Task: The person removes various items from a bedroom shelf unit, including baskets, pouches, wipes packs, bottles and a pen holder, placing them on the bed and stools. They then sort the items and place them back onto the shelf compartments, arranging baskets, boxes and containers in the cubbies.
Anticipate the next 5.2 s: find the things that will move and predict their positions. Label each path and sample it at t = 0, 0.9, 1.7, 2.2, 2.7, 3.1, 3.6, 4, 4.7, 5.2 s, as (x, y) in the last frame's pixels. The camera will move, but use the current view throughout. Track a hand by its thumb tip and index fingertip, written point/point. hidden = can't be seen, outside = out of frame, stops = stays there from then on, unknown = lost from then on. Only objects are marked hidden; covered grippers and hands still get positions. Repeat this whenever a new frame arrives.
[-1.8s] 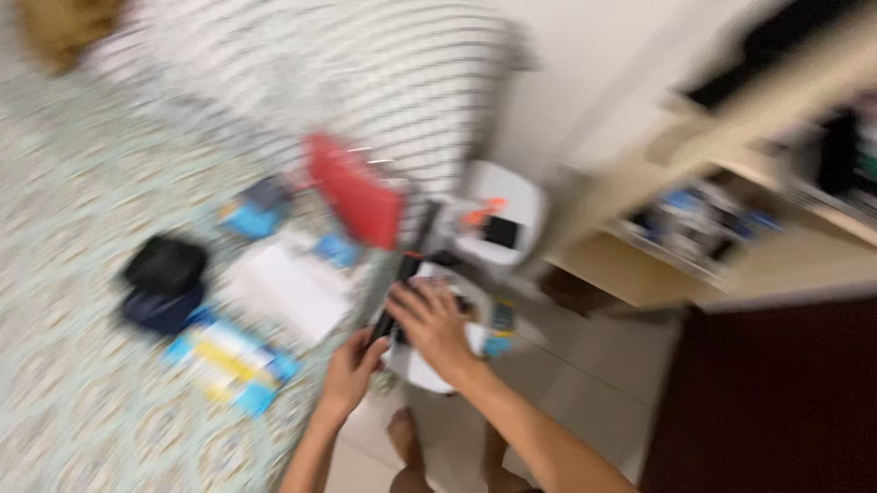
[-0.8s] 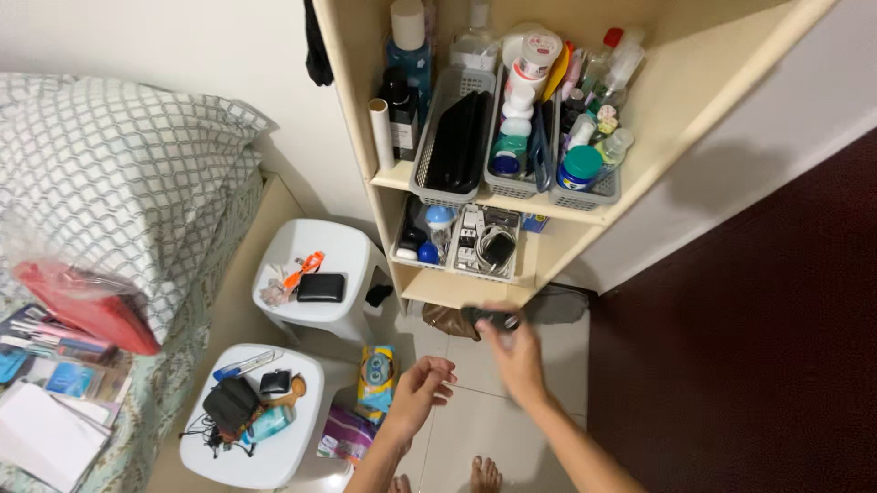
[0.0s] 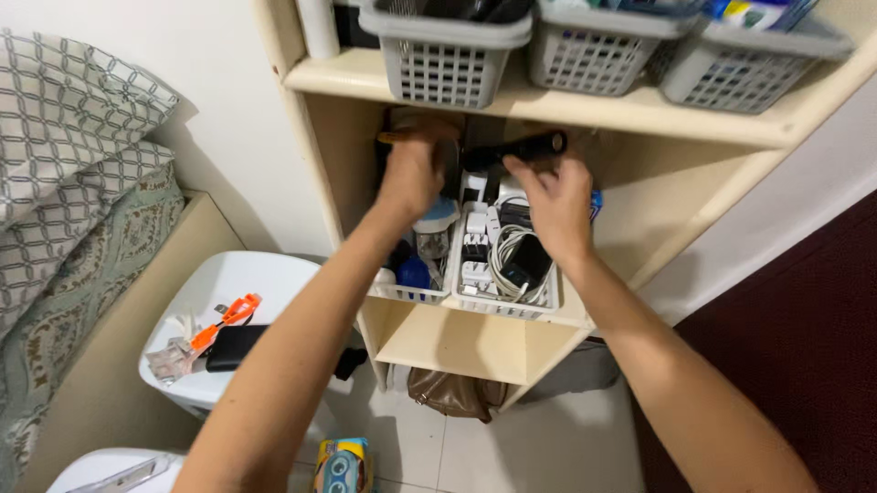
black flashlight: (514, 149) (457, 143) (449, 148) hidden hidden hidden hidden hidden hidden hidden
left hand: (443, 155)/(457, 129) (462, 157)/(452, 120) (448, 151)/(444, 113) (369, 267)/(350, 226) outside outside outside outside outside outside
right hand: (512, 163)/(523, 155) (463, 166)/(471, 142) (480, 169)/(487, 153) (409, 266)/(407, 227) (99, 446)/(92, 393) outside outside outside outside outside

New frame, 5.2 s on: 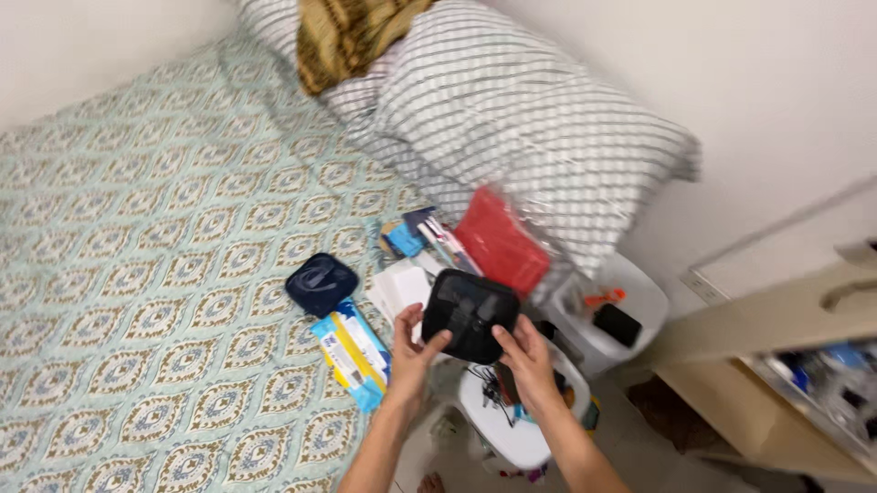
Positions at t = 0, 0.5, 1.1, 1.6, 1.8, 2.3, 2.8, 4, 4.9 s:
black mesh zip pouch: (470, 315) outside outside outside outside outside outside hidden hidden
left hand: (445, 335)/(420, 306) outside/(686, 464) outside outside outside/(866, 474) outside (868, 487)/(862, 460) (397, 362)/(383, 341) (326, 290)/(300, 296)
right hand: (499, 327)/(498, 309) outside/(721, 492) outside outside outside outside/(859, 492) outside (431, 352)/(423, 341) (353, 324)/(354, 309)

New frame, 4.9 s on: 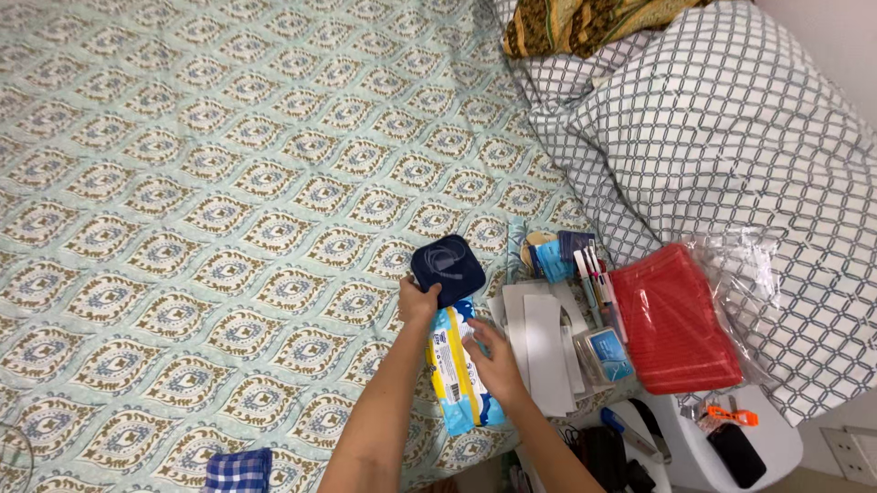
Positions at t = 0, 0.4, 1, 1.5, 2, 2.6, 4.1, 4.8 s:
navy mesh pouch with white charger: (448, 270) (436, 273) (407, 326) (448, 459) (525, 463) (541, 424) outside outside
left hand: (440, 283)/(410, 276) (432, 301)/(422, 298) (385, 344)/(367, 327) (421, 425)/(420, 370) (492, 432)/(480, 371) (522, 395)/(485, 350) outside outside
right hand: (465, 341)/(468, 322) (432, 303)/(454, 278) (453, 337)/(448, 311) (518, 400)/(488, 356) (633, 460)/(627, 409) (548, 484)/outside outside outside

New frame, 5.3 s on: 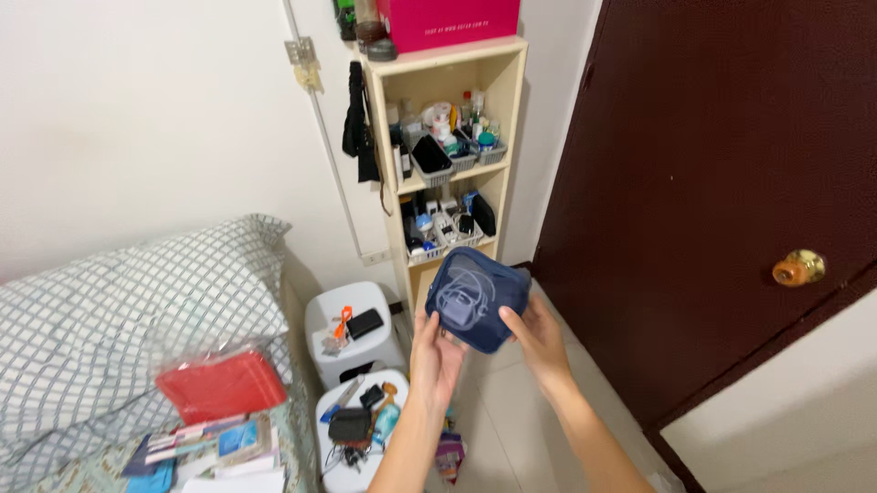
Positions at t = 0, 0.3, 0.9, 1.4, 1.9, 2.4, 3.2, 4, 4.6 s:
navy mesh pouch with white charger: (477, 299) (484, 254) (474, 193) (498, 192) (495, 219) (473, 205) (477, 214) stops
left hand: (434, 316)/(431, 295) (456, 274)/(441, 253) (459, 207)/(447, 198) (478, 197)/(472, 190) (483, 221)/(468, 220) (473, 198)/(458, 201) (475, 207)/(470, 193) (474, 210)/(467, 198) (475, 215)/(473, 198)
right hand: (505, 311)/(504, 298) (520, 260)/(513, 247) (501, 200)/(495, 196) (516, 200)/(514, 196) (509, 233)/(512, 226) (479, 226)/(486, 219) (488, 226)/(491, 221) (485, 229)/(489, 206) (485, 228)/(489, 213)

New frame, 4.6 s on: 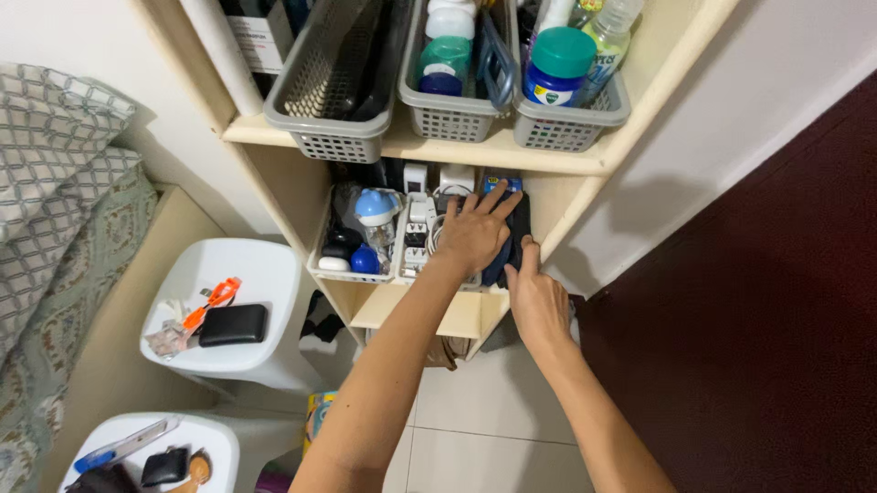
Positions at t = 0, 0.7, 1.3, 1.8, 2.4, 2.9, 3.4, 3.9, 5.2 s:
navy mesh pouch with white charger: (506, 244) (488, 216) (488, 216) hidden hidden hidden hidden hidden hidden
left hand: (504, 232)/(517, 194) (375, 278)/(356, 239) outside outside outside outside outside outside outside
right hand: (508, 272)/(531, 243) (423, 305)/(435, 268) outside outside outside outside outside outside/(34, 351) outside

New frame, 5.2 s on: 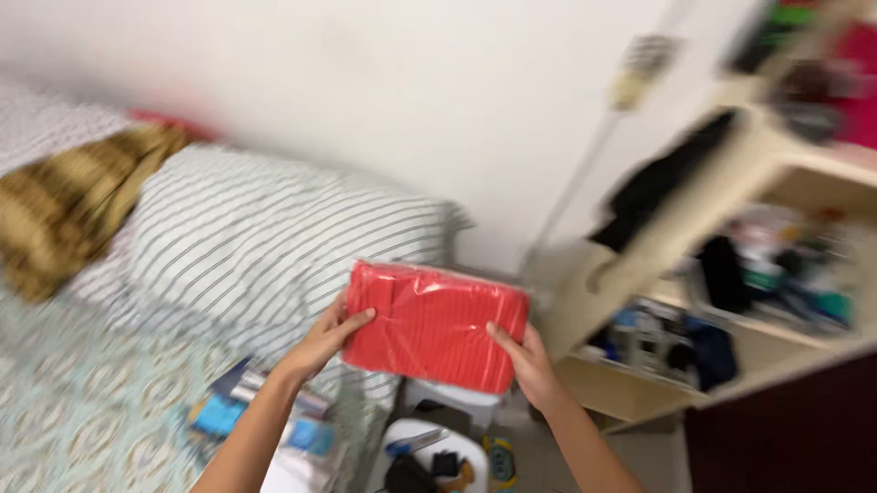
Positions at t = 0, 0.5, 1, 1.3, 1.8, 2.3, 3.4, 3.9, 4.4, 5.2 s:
red pack in clear plastic wrap: (434, 327) (778, 363) outside outside outside outside outside outside outside hidden
pink box of toiletries: (855, 85) (855, 85) (855, 85) (855, 85) (855, 85) (668, 115) (675, 121) (679, 128) (682, 133) (680, 136)
left hand: (374, 311)/(376, 284) (691, 329)/(674, 311) outside outside outside outside outside outside outside outside
right hand: (493, 324)/(484, 312) (841, 367)/(808, 338) outside outside outside outside outside outside outside outside

